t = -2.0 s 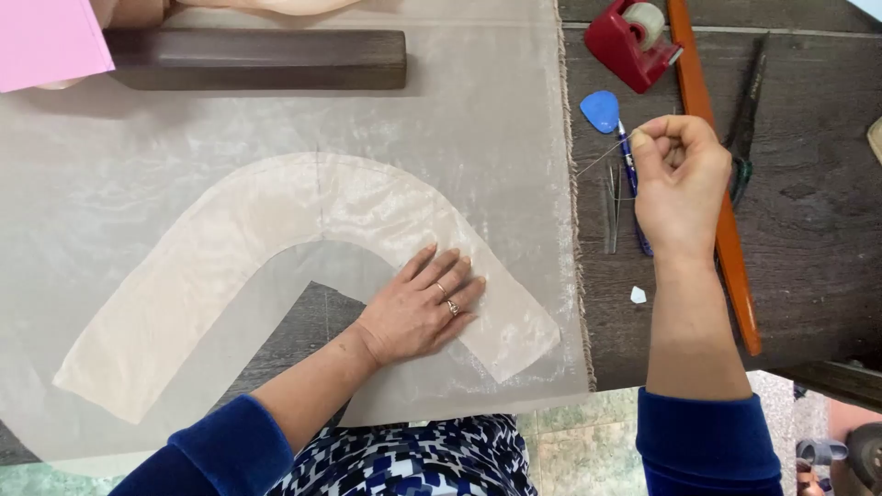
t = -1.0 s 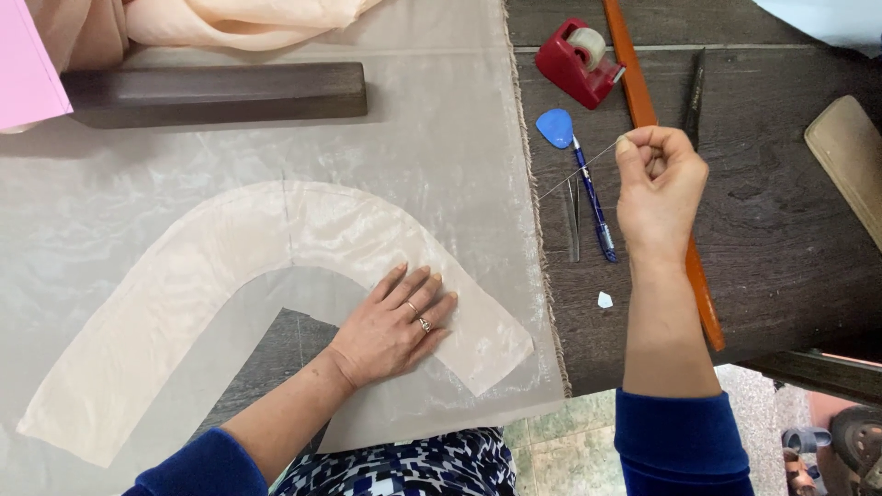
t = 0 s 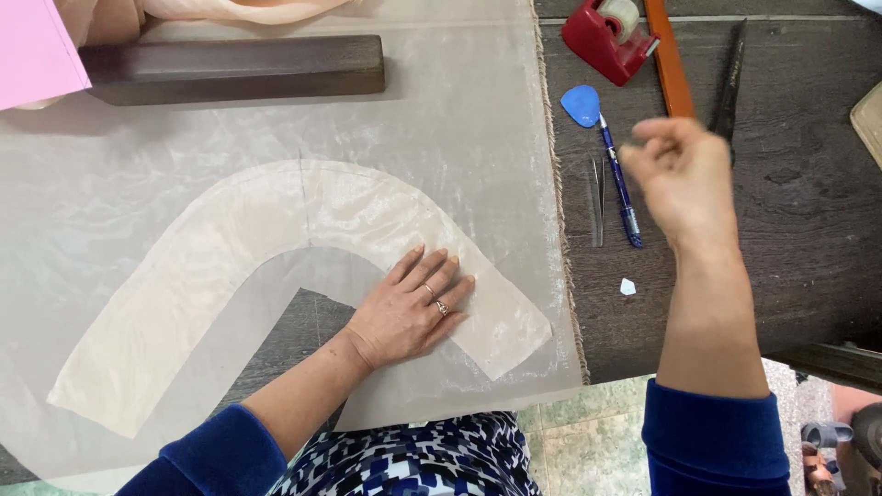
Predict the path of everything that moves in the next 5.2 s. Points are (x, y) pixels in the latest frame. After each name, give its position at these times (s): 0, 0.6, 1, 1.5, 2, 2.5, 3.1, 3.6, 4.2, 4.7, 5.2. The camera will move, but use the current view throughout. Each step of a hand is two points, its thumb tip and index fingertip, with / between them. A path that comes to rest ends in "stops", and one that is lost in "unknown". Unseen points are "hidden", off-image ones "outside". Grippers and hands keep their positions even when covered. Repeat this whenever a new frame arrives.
sewing needle with white thread: (624, 149) (561, 217) (497, 242) (472, 255) (469, 257) (467, 257) (463, 256) (459, 251) (460, 252) (461, 253) (449, 236)
left hand: (465, 316)/(471, 280) (467, 317)/(472, 285) (433, 292)/(441, 256) (444, 292)/(451, 257) (449, 292)/(458, 261) stops
right hand: (627, 157)/(631, 132) (552, 226)/(546, 177) (506, 243)/(501, 241) (476, 263)/(476, 259) (479, 265)/(474, 260) (478, 265)/(473, 261) (471, 262)/(470, 260) (469, 256)/(467, 253) (470, 256)/(468, 253) (469, 257)/(471, 255) (455, 243)/(456, 229)

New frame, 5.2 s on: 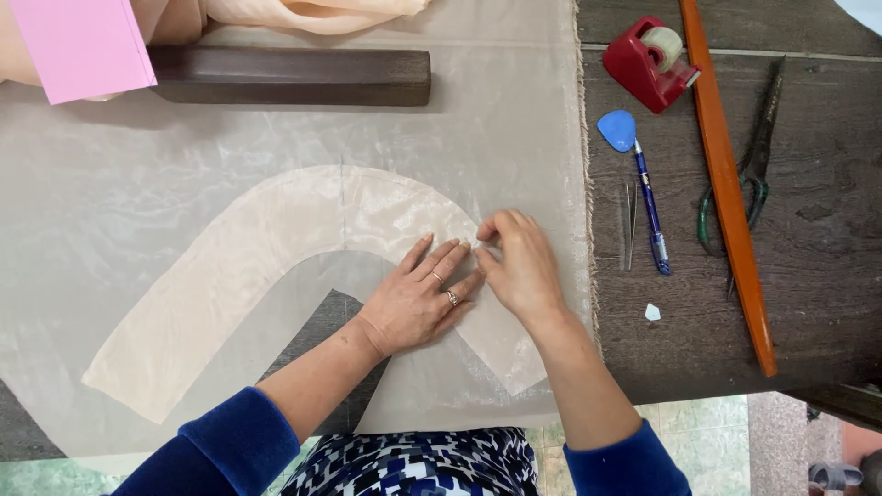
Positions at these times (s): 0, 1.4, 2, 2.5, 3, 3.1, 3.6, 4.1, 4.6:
sewing needle with white thread: (475, 248) (463, 231) (474, 216) (589, 167) (466, 233) (468, 238) (539, 172) (626, 138) (648, 132)
right hand: (480, 255)/(483, 241) (467, 235)/(468, 218) (478, 217)/(478, 215) (618, 132)/(622, 109) (481, 243)/(471, 236) (478, 243)/(475, 242) (541, 174)/(542, 172) (631, 141)/(632, 145) (651, 133)/(652, 138)

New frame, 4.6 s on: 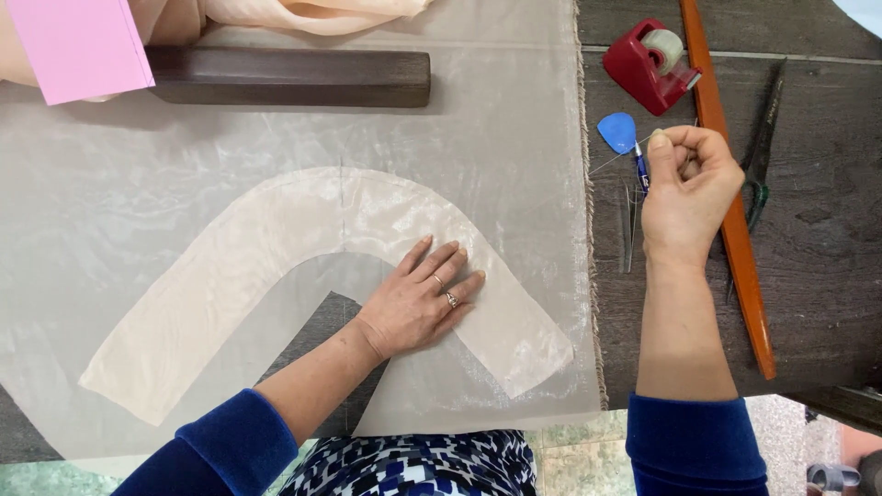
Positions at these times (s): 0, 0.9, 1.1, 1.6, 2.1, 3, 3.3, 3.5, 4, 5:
sewing needle with white thread: (653, 134) (651, 137) (638, 148) (599, 183) (609, 178) (491, 247) (482, 251) (481, 252) (481, 252) (475, 249)
left hand: (469, 305)/(482, 275) (469, 304)/(481, 274) (469, 304)/(481, 274) (471, 307)/(479, 277) (471, 310)/(478, 279) (451, 287)/(462, 255) (458, 288)/(469, 256) stops
right hand: (657, 135)/(658, 140) (657, 139)/(658, 142) (641, 148)/(647, 136) (600, 192)/(606, 182) (606, 192)/(602, 173) (495, 252)/(492, 246) (488, 258)/(487, 252) (490, 258)/(486, 250) (492, 260)/(486, 251) (484, 256)/(478, 252)

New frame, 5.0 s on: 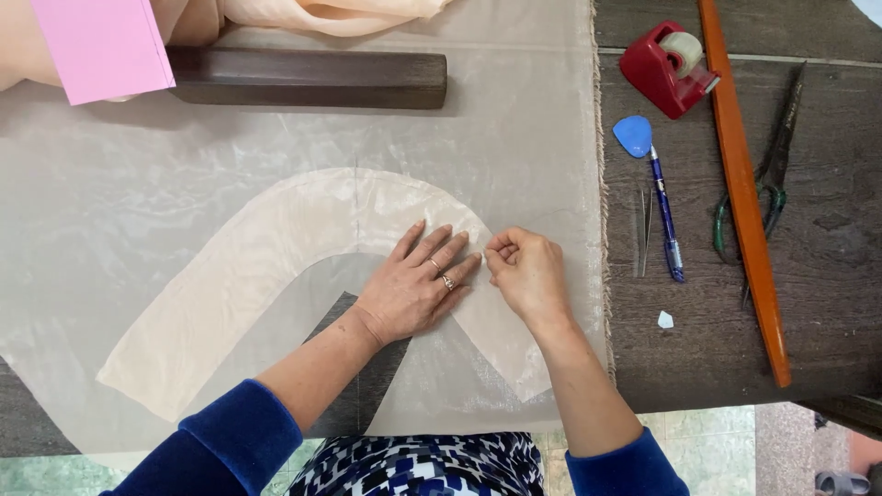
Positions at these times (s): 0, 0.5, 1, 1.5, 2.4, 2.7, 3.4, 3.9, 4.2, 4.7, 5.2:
sewing needle with white thread: (484, 251) (480, 248) (480, 247) (481, 247) (460, 226) (457, 224) (468, 170) (473, 188) (461, 195) (469, 194) (481, 178)
right hand: (492, 259)/(486, 255) (488, 254)/(486, 249) (488, 251)/(485, 249) (487, 252)/(489, 249) (465, 233)/(465, 218) (464, 230)/(463, 220) (460, 174)/(472, 188) (456, 199)/(475, 173) (460, 202)/(460, 193) (467, 200)/(460, 182) (481, 180)/(471, 175)

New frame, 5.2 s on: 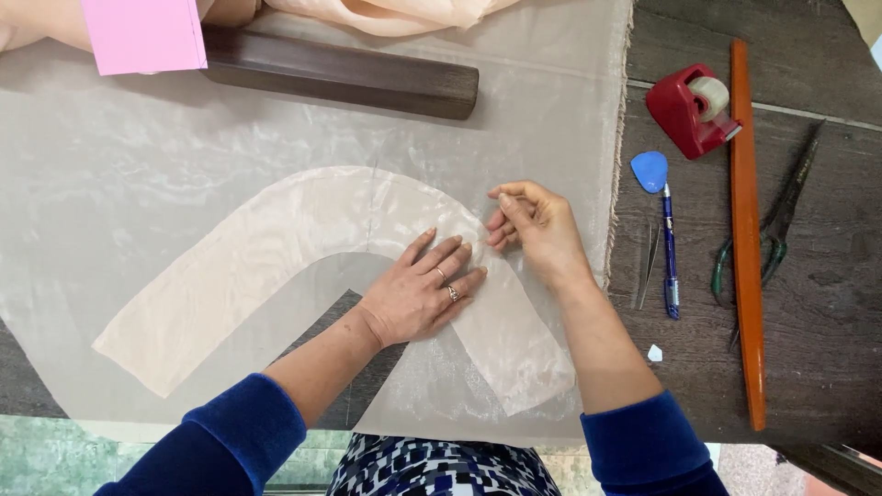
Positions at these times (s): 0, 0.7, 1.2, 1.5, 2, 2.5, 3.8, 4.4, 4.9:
sewing needle with white thread: (500, 196) (577, 161) (780, 117) (513, 215) (478, 232) (511, 210) (610, 176) (510, 219) (519, 196)
left hand: (470, 301)/(479, 275) (467, 301)/(477, 274) (464, 302)/(480, 273) (467, 303)/(476, 275) (466, 301)/(476, 274) (468, 299)/(477, 271) (480, 298)/(493, 261) (482, 290)/(491, 255) (486, 289)/(489, 242)
right hand: (500, 197)/(491, 191) (578, 166)/(567, 167) (785, 119)/(777, 113) (518, 219)/(495, 211) (484, 242)/(478, 233) (513, 214)/(515, 210) (610, 179)/(590, 168) (513, 228)/(508, 215) (524, 194)/(509, 200)

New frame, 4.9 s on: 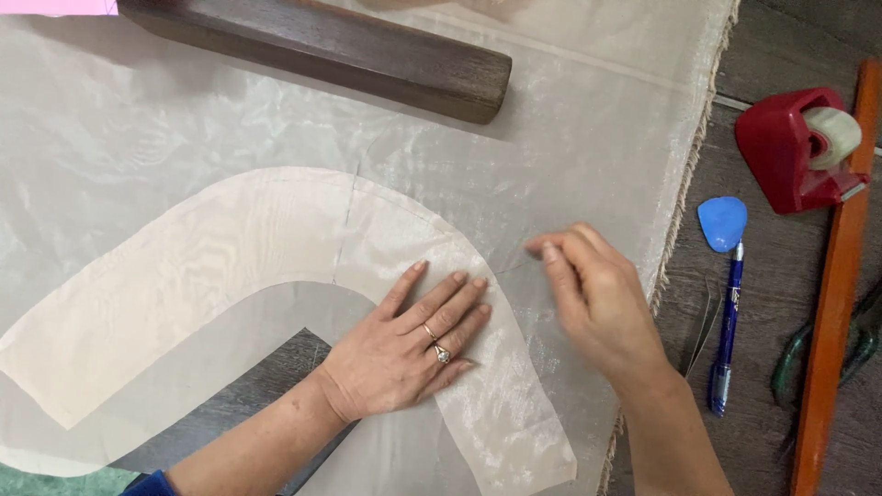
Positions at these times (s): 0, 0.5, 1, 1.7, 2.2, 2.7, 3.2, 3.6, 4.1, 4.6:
sewing needle with white thread: (542, 248) (663, 238) outside outside outside outside hidden hidden hidden hidden
left hand: (478, 365)/(492, 306) (475, 366)/(493, 307) (464, 364)/(481, 323) (464, 366)/(477, 318) (461, 368)/(477, 321) (461, 366)/(477, 319) (463, 364)/(480, 316) (464, 366)/(482, 320) (472, 367)/(482, 315) (491, 306)/(496, 279)
right hand: (549, 249)/(527, 248) (659, 236)/(663, 176) outside outside outside outside unknown

